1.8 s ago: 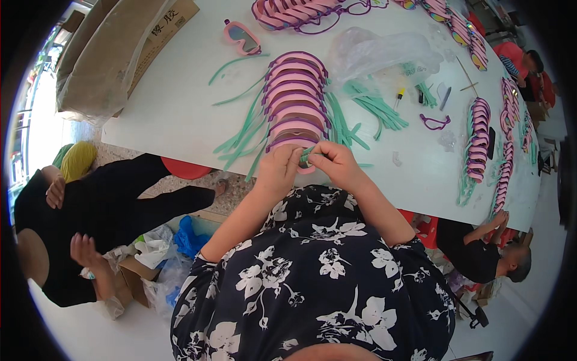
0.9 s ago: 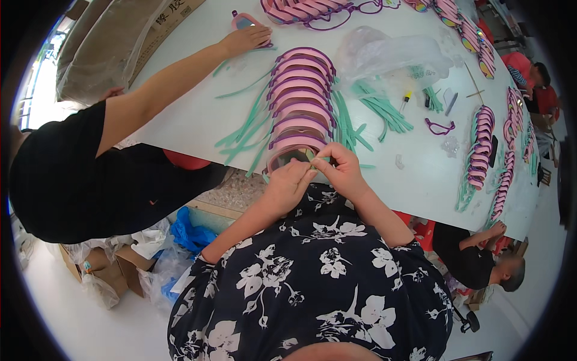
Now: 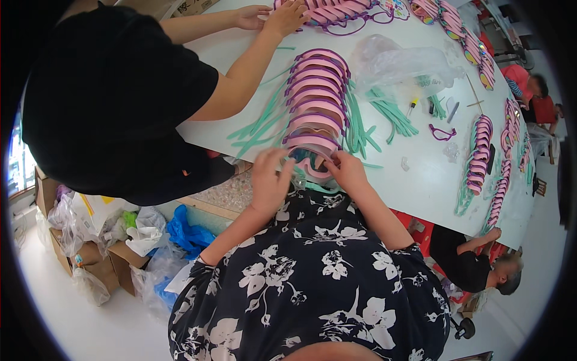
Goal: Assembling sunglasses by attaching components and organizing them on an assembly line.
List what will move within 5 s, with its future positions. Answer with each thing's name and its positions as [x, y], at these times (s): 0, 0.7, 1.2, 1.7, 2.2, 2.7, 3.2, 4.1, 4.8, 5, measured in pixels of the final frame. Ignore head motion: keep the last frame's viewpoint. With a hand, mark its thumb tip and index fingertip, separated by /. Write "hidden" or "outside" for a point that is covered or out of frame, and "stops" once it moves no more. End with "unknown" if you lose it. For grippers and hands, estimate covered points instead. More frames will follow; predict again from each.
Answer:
pink and purple goggles with green strap: [312, 164] [312, 147] [316, 153] [386, 193] [437, 166] stops
nested pair of pink and purple goggles: [314, 131] [315, 131] [317, 139] [384, 181] [438, 159] [441, 154] stops
pink and purple goggles with green strap: [316, 108] [316, 108] [316, 108] [316, 108] [316, 108] [316, 108] [316, 108] [316, 108] [317, 124] [317, 125]
left hand: [291, 161]/[285, 150] [289, 157]/[281, 140] [281, 152]/[279, 139] [342, 195]/[339, 177] [418, 170]/[419, 154] [293, 169]/[286, 162] [270, 170]/[266, 164] [290, 146]/[288, 141] [302, 153]/[301, 145] [306, 161]/[308, 151]
right hand: [325, 165]/[333, 159] [334, 155]/[343, 138] [331, 159]/[334, 134] [388, 190]/[392, 172] [437, 176]/[444, 170] [443, 174]/[455, 160] [360, 151]/[361, 146] [447, 145]/[447, 141] [444, 143]/[447, 148] [457, 141]/[456, 144]

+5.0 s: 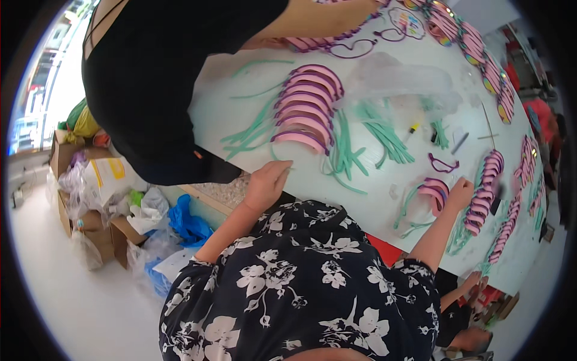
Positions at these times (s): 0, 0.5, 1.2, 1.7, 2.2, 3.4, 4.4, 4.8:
small clear plastic buckle: [467, 181] [316, 154] [306, 161] [308, 164] [310, 168] [311, 171] [308, 168] [302, 168]
left hand: [286, 173]/[290, 164] [291, 174]/[290, 167] [289, 181]/[290, 174] [285, 195]/[285, 188] [286, 198]/[287, 192] [293, 187]/[299, 175] [296, 170]/[298, 170] [296, 168]/[298, 170]
right hand: [460, 176]/[460, 179] [316, 161]/[314, 159] [312, 158]/[306, 156] [311, 163]/[307, 163] [313, 166]/[309, 166] [314, 168]/[310, 167] [315, 162]/[309, 164] [306, 164]/[302, 166]

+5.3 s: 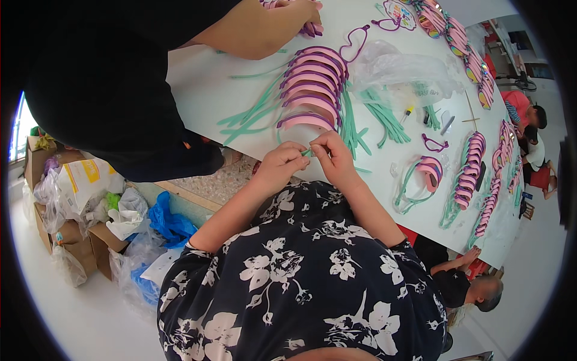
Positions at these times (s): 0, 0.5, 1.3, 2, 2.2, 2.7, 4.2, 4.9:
small clear plastic clip: [249, 51] [249, 51] [249, 51] [249, 51] [245, 51] [287, 112] [306, 137] [306, 131]
left hand: [304, 161]/[301, 167] [295, 155]/[299, 161] [296, 155]/[299, 158] [248, 65]/[250, 61] [249, 69]/[249, 67] [286, 123]/[289, 121] [301, 144]/[301, 147] [297, 132]/[301, 134]
right hand: [315, 149]/[315, 147] [316, 146]/[316, 144] [305, 161]/[308, 154] [311, 159]/[313, 154] [313, 159]/[315, 154] [313, 146]/[314, 147] [302, 152]/[306, 142] [310, 144]/[308, 130]

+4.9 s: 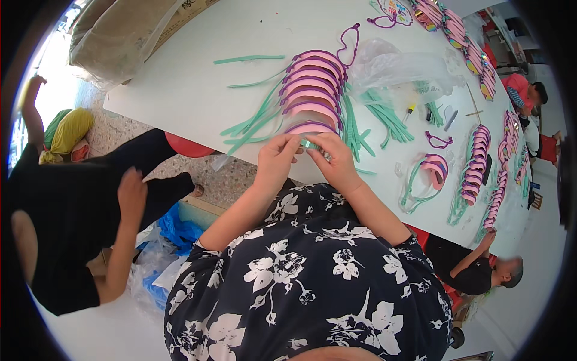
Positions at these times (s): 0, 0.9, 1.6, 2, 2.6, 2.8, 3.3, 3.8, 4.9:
small clear plastic buckle: [312, 147] [313, 147] [315, 149] [303, 154] [300, 150] [301, 149] hidden hidden hidden
small clear plastic clip: [303, 143] [306, 144] [302, 149] [311, 154] [312, 146] [310, 149] [305, 148] [302, 147] [290, 136]
left hand: [298, 139]/[302, 140] [303, 147]/[302, 149] [297, 156]/[296, 147] [306, 160]/[303, 149] [301, 156]/[301, 148] [303, 157]/[302, 149] [302, 156]/[299, 147] [299, 155]/[298, 148] [287, 142]/[286, 137]
right hand: [312, 150]/[309, 136] [308, 154]/[312, 144] [309, 155]/[311, 149] [309, 163]/[314, 147] [346, 166]/[349, 159] [342, 163]/[344, 155] [357, 149]/[360, 145] [340, 176]/[350, 167] [381, 158]/[386, 158]

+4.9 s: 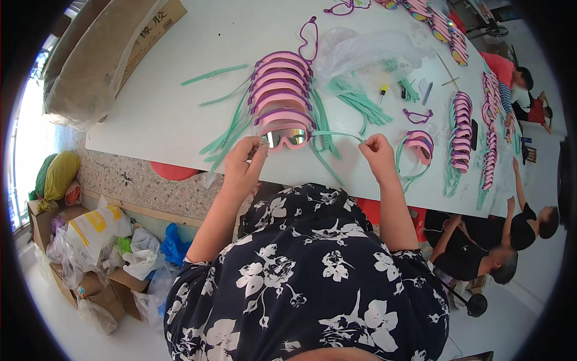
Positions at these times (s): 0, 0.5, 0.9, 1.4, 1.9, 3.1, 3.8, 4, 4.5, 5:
small clear plastic clip: [264, 143] [275, 143] [289, 138] [294, 142] [295, 142] [298, 143] [296, 145] [297, 145] stops
left hand: [262, 149]/[261, 144] [274, 148]/[277, 145] [286, 141]/[288, 135] [285, 144]/[292, 133] [290, 145]/[294, 138] [296, 149]/[298, 140] [293, 149]/[296, 141] [295, 150]/[298, 142] [294, 152]/[299, 143] [292, 153]/[294, 147]
right hand: [362, 145]/[367, 144] [346, 131]/[348, 121] [308, 143]/[303, 138] [303, 140]/[301, 141] [303, 136]/[302, 140] [306, 144]/[306, 143] [315, 137]/[308, 139] [317, 137]/[309, 139] [319, 136]/[311, 138] [314, 139]/[306, 140]

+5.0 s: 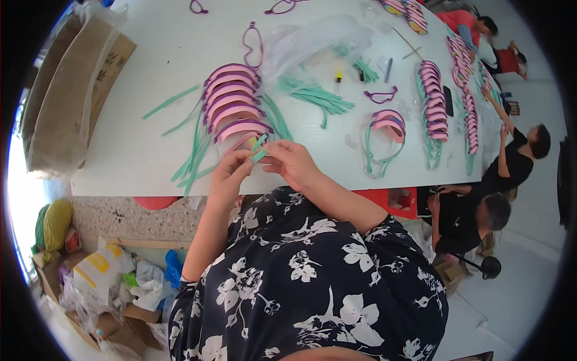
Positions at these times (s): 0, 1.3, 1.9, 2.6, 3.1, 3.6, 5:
small clear plastic buckle: hidden hidden [400, 98] [297, 138] [272, 145] [270, 144] [266, 159]
left hand: [252, 163]/[253, 157] [261, 159]/[259, 156] [263, 157]/[261, 154] [265, 159]/[262, 150] [251, 165]/[252, 154] [256, 162]/[256, 153] [259, 165]/[258, 156]
right hand: [271, 145]/[264, 147] [410, 107]/[409, 104] [402, 98]/[404, 96] [303, 140]/[295, 127] [280, 146]/[276, 139] [280, 144]/[274, 137] [271, 157]/[270, 151]

